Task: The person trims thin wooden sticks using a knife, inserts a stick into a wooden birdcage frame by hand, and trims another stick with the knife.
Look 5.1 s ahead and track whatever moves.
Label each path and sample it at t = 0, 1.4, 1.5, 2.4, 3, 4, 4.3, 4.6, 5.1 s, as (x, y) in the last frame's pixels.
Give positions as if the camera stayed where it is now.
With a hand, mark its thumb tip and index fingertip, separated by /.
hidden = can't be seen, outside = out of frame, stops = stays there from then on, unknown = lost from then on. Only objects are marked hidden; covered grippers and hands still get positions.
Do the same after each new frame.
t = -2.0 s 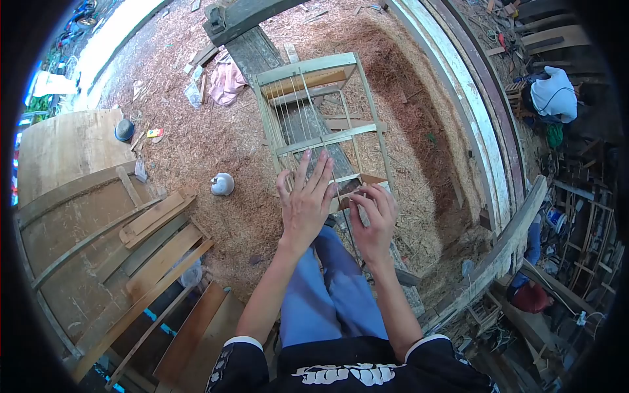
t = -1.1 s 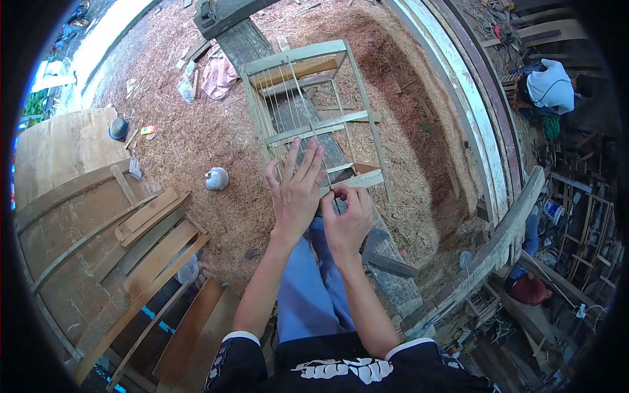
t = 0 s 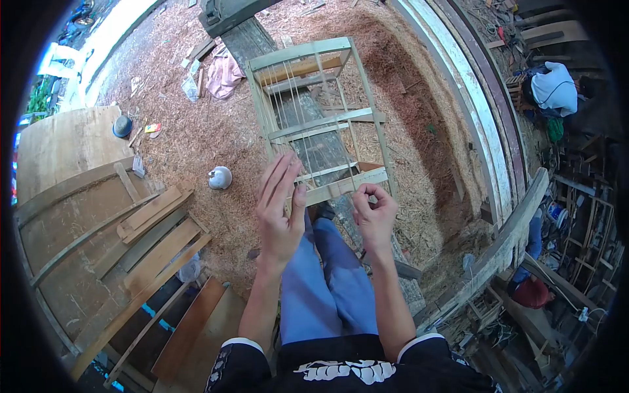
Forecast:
thin wooden stick: (352, 179) (462, 392) outside (460, 339) (464, 336) (488, 392) outside (497, 389) outside
knife with dark handle: hidden (440, 321) (440, 321) (440, 321) (457, 335) outside outside outside outside
left hand: (305, 186)/(299, 163) (444, 383)/(445, 376) (433, 381)/(431, 375) (450, 343)/(446, 346) (461, 338)/(459, 340) outside outside outside outside
right hand: (355, 194)/(357, 192) outside outside (443, 352)/(445, 350) (450, 341)/(451, 339) outside outside outside outside

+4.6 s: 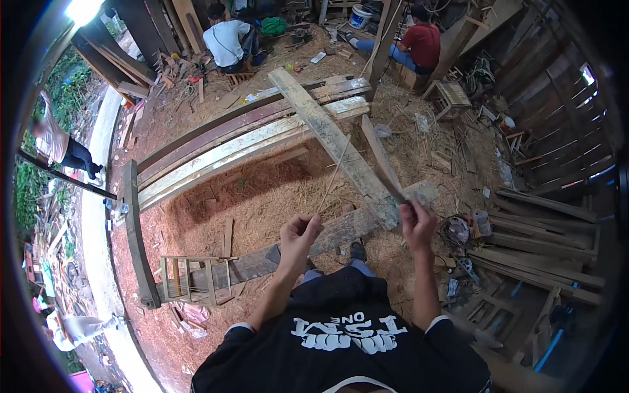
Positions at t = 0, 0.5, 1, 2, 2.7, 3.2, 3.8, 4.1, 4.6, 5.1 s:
thin wooden stick: (329, 189) (338, 191) (327, 192) (299, 200) (297, 194) (280, 196) (285, 198) (297, 192) (290, 199) (265, 193)
knife with dark handle: (395, 194) (325, 219) (311, 222) (286, 222) (278, 226) (321, 198) (271, 226) (272, 229) (287, 226) (287, 223)
left hand: (317, 218)/(319, 220) (322, 221)/(326, 222) (311, 225)/(314, 224) (287, 226)/(293, 226) (281, 226)/(284, 226) (268, 227)/(273, 230) (272, 230)/(277, 229) (276, 234)/(279, 232) (277, 230)/(282, 233) (255, 228)/(265, 228)
right hand: (399, 207)/(404, 204) (335, 231)/(345, 223) (321, 232)/(333, 226) (296, 230)/(308, 222) (287, 234)/(299, 225) (328, 205)/(335, 204) (279, 235)/(293, 227) (279, 238)/(294, 231) (294, 234)/(305, 223) (293, 229)/(306, 225)

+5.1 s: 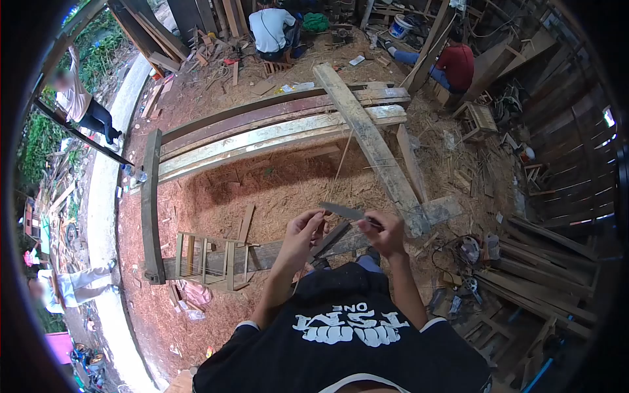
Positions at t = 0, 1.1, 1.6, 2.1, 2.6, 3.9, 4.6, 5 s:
thin wooden stick: (335, 181) (337, 194) (333, 190) (353, 196) (352, 195) (342, 230) (366, 171) (391, 157)
knife with dark handle: (351, 214) (370, 204) (331, 219) (327, 221) (337, 220) (344, 204) (351, 198) (399, 166)
left hand: (319, 215)/(327, 216) (326, 227)/(330, 225) (316, 220)/(323, 217) (329, 228)/(333, 227) (330, 229)/(335, 229) (334, 236)/(340, 236) (355, 208)/(358, 201) (383, 190)/(387, 187)
right hand: (358, 221)/(367, 219) (372, 210)/(375, 209) (339, 227)/(350, 222) (338, 231)/(350, 225) (348, 227)/(358, 220) (342, 222)/(346, 224) (367, 206)/(369, 196) (406, 174)/(410, 173)

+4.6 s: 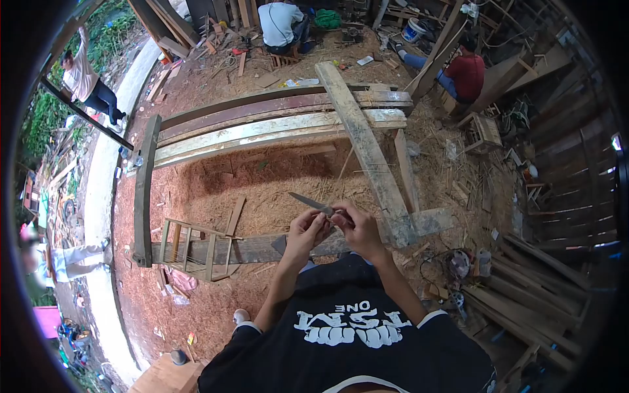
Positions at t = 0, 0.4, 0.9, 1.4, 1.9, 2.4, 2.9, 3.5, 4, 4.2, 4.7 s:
thin wooden stick: (339, 179) (369, 166) (375, 159) (380, 152) (367, 159) (373, 162) (360, 164) (370, 163) (352, 151) (356, 155) (359, 158)
knife with dark handle: (318, 206) (377, 177) (382, 170) (387, 159) (382, 155) (370, 190) (385, 156) (364, 194) (371, 165) (364, 181) (357, 191)
left hand: (323, 216)/(328, 210) (355, 201)/(361, 198) (369, 179)/(373, 176) (372, 183)/(375, 181) (367, 185)/(369, 183) (368, 192)/(369, 192) (357, 187)/(360, 182) (367, 196)/(367, 195) (350, 184)/(355, 184) (353, 183)/(357, 185) (357, 193)/(359, 187)
right hand: (333, 216)/(338, 206) (382, 185)/(389, 184) (391, 176)/(396, 168) (397, 163)/(400, 159) (388, 164)/(392, 164) (380, 194)/(384, 183) (395, 160)/(397, 162) (374, 195)/(376, 188) (380, 172)/(380, 169) (374, 185)/(373, 181) (368, 192)/(368, 182)

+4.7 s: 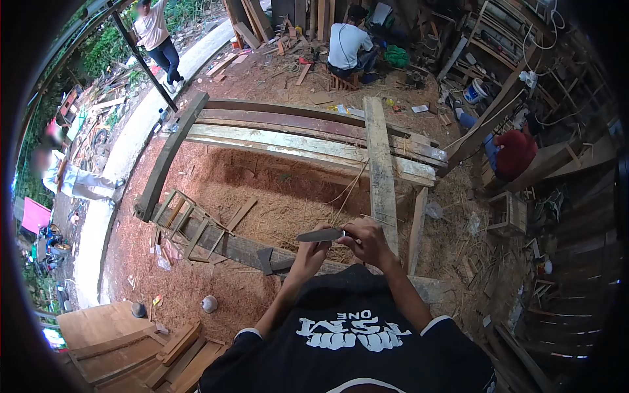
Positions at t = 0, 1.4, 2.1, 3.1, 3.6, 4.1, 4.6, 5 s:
thin wooden stick: (344, 202) (314, 223) (321, 196) (327, 195) (300, 213) (303, 202) (319, 208) (299, 211)
knife with dark handle: (329, 235) (347, 215) (303, 227) (311, 223) (376, 174) (300, 220) (299, 231) (362, 178)
left hand: (329, 237)/(333, 232) (304, 258)/(311, 258) (304, 228)/(310, 228) (313, 222)/(318, 228) (292, 239)/(299, 241) (296, 226)/(301, 226) (297, 239)/(301, 231) (291, 240)/(297, 240)
right hand: (339, 240)/(345, 229) (352, 221)/(356, 220) (313, 237)/(320, 227) (321, 231)/(326, 218) (381, 185)/(388, 182) (310, 228)/(315, 220) (308, 236)/(317, 227) (370, 191)/(376, 189)

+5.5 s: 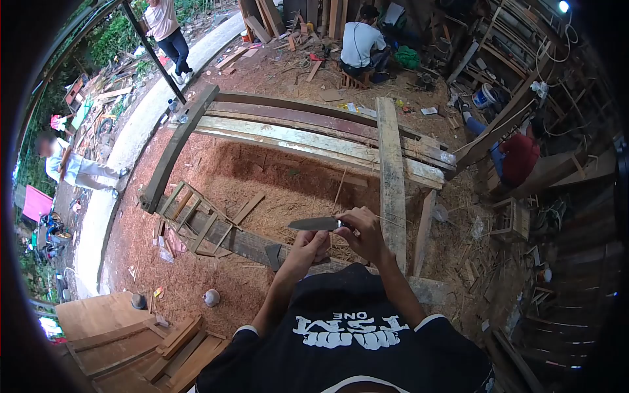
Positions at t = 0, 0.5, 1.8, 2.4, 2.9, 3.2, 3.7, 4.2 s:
thin wooden stick: (334, 204) (319, 213) (330, 217) (326, 196) (336, 199) (337, 211) (336, 208) (337, 196)
knife with dark handle: (323, 224) (376, 187) (371, 180) (326, 208) (327, 212) (340, 204) (371, 181) (349, 208)
left hand: (324, 230)/(330, 236) (313, 230)/(318, 233) (316, 237)/(323, 239) (319, 213)/(324, 215) (328, 218)/(334, 225) (329, 221)/(333, 229) (327, 221)/(331, 229) (330, 213)/(333, 219)
right hand: (335, 230)/(339, 220) (385, 197)/(387, 196) (371, 190)/(376, 189) (338, 215)/(344, 208) (338, 220)/(343, 211) (353, 213)/(360, 201) (375, 192)/(381, 189) (359, 216)/(364, 213)

